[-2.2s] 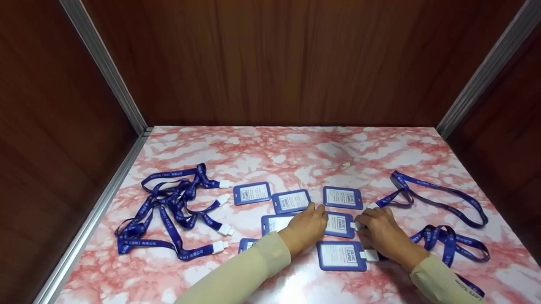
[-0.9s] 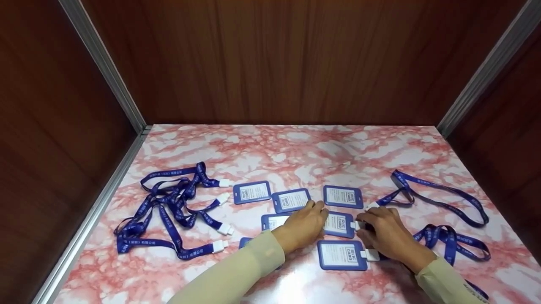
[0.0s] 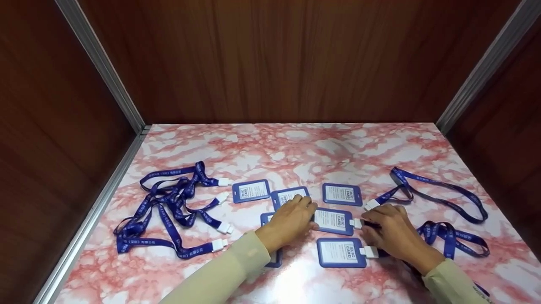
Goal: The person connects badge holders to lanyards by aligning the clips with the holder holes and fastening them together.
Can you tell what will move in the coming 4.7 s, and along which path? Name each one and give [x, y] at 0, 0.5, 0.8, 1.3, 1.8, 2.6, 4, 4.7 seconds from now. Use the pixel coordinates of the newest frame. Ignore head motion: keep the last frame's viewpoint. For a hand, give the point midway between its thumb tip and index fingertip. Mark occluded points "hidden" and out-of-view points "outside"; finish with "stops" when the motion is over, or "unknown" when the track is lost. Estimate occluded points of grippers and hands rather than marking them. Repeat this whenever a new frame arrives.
left hand: [322, 214] [318, 216] [316, 217] [314, 218] [312, 217] [311, 217] [320, 216] [327, 209]
right hand: [366, 219] [372, 214] [374, 211] [378, 208] [376, 205] [374, 204] [376, 204] [379, 203]

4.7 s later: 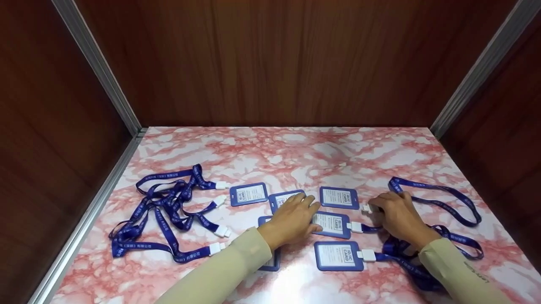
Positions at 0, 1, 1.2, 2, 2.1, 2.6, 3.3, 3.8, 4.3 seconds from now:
left hand: [325, 213] [333, 202] [334, 200] [333, 196] stops

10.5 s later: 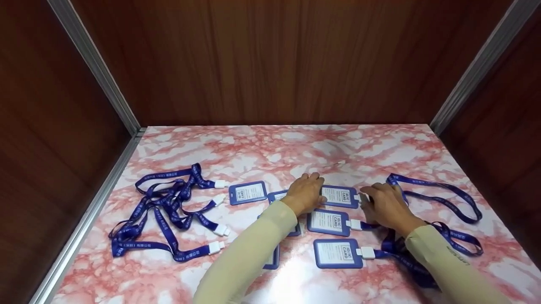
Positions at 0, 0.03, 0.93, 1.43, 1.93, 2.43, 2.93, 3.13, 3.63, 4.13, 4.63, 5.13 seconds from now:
left hand: [329, 188] [329, 187] [311, 193] [300, 199] unknown
right hand: [365, 195] [365, 194] [362, 197] [359, 199] [356, 202] [351, 204] [347, 205] [345, 206] [342, 206] [339, 207] [334, 208] [331, 210]

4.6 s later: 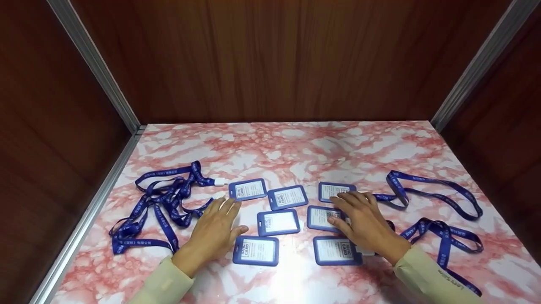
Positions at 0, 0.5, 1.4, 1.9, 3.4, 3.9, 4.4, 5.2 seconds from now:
left hand: [248, 211] [239, 224] [221, 241] stops
right hand: [334, 205] [330, 208] [327, 210] [322, 215] [306, 225] [300, 231] [292, 237] [279, 245]

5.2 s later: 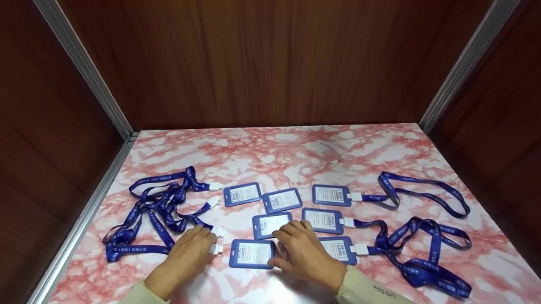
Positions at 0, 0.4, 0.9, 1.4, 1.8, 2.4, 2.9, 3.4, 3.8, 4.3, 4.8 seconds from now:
left hand: [218, 248] [218, 248] [218, 248] [219, 250] [221, 255] [224, 258] [226, 257] stops

